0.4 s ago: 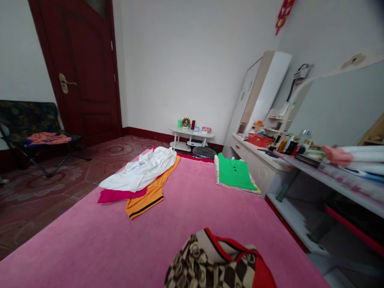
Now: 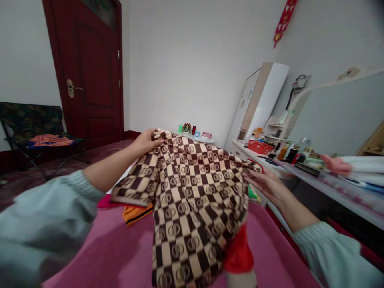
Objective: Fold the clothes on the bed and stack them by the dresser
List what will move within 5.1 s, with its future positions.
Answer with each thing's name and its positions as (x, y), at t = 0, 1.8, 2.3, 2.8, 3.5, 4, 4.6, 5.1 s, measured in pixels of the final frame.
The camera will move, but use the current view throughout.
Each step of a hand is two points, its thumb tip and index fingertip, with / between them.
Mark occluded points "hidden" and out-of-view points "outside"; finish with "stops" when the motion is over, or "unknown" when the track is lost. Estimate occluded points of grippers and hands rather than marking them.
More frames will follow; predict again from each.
brown checkered and red shirt: (197, 200) (185, 240) (187, 225) (185, 224) (182, 224) (183, 218) (184, 220) (180, 224)
left hand: (163, 145)/(162, 140) (131, 256)/(133, 251) (162, 185)/(158, 176) (155, 174)/(153, 172) (159, 177)/(161, 173) (152, 179)/(153, 171) (159, 164)/(155, 164) (166, 151)/(164, 151)
right hand: (248, 178)/(249, 171) outside (228, 191)/(229, 183) (218, 186)/(217, 178) (201, 199)/(202, 191) stops

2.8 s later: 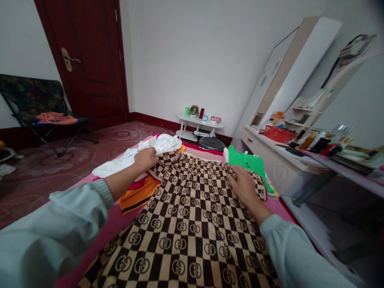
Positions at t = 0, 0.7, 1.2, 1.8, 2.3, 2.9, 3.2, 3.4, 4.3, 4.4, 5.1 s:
brown checkered and red shirt: (189, 216) (186, 215) (188, 207) (188, 209) (184, 214) (187, 232) (189, 234) (196, 238) (207, 205) (205, 202) (210, 209)
left hand: (157, 157)/(154, 156) (161, 162)/(164, 157) (153, 164)/(155, 154) (161, 147)/(157, 146) (169, 131)/(167, 132) (136, 246)/(135, 229) unknown
right hand: (230, 176)/(229, 167) (208, 188)/(210, 179) (209, 189)/(210, 179) (210, 189)/(211, 180) (209, 189)/(210, 180) (213, 181)/(217, 183) (209, 169)/(210, 170) (212, 157)/(212, 156) (198, 160)/(199, 154) (191, 160)/(193, 155) (208, 163)/(209, 159)

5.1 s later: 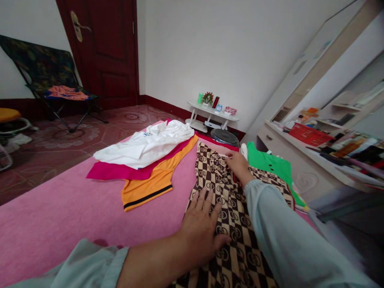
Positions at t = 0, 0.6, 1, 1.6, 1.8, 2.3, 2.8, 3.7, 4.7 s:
brown checkered and red shirt: (227, 216) (236, 234) (240, 233) (231, 252) (225, 265) (227, 273) (231, 284) (215, 225) (213, 220)
left hand: (231, 239)/(223, 202) (233, 243)/(225, 208) (233, 242)/(226, 208) (230, 233)/(224, 208) (216, 210)/(219, 199) (216, 206)/(219, 186) (226, 176)/(227, 170) (214, 172)/(208, 161) (205, 170)/(206, 167)
right hand: (225, 159)/(225, 155) (276, 175)/(285, 171) (277, 190)/(285, 193) unknown

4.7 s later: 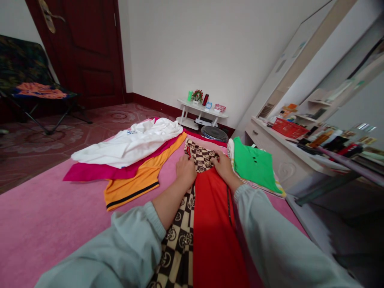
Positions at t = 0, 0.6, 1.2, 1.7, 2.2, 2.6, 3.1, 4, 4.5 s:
brown checkered and red shirt: (201, 212) (200, 251) (203, 272) (208, 208) (203, 201) (204, 197) (202, 198) (186, 190) (207, 206)
left hand: (192, 165)/(194, 162) (165, 224)/(187, 219) unknown
right hand: (213, 159)/(213, 153) outside/(229, 277) outside (230, 185)/(225, 178) (225, 179)/(225, 169) (208, 180)/(211, 166) (203, 172)/(207, 171) (196, 147)/(193, 148) unknown

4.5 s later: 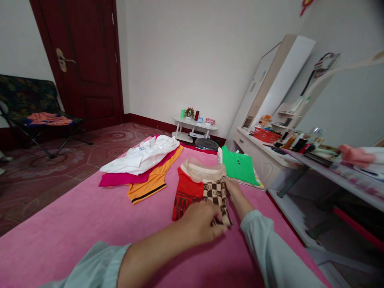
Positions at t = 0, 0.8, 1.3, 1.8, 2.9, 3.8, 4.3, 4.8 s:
brown checkered and red shirt: (201, 190) (205, 202) (222, 194) (228, 198) (239, 165) (234, 163) (238, 164) (236, 161)
left hand: (222, 227)/(220, 224) (188, 189)/(180, 185) (224, 204)/(228, 194) (201, 181)/(201, 172) (201, 186)/(199, 173) stops

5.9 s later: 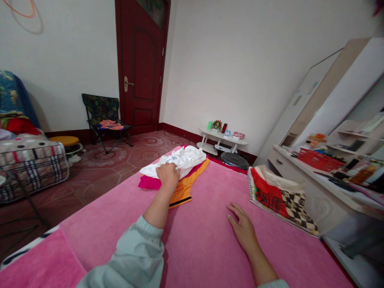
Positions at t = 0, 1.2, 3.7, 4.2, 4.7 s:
white T-shirt with blue print: (177, 160) (226, 211) (281, 206) (239, 195) (218, 190)
left hand: (179, 168)/(175, 168) (193, 200)/(199, 190) (231, 183)/(229, 183) unknown
right hand: (230, 214)/(227, 207) (287, 218)/(291, 213) unknown

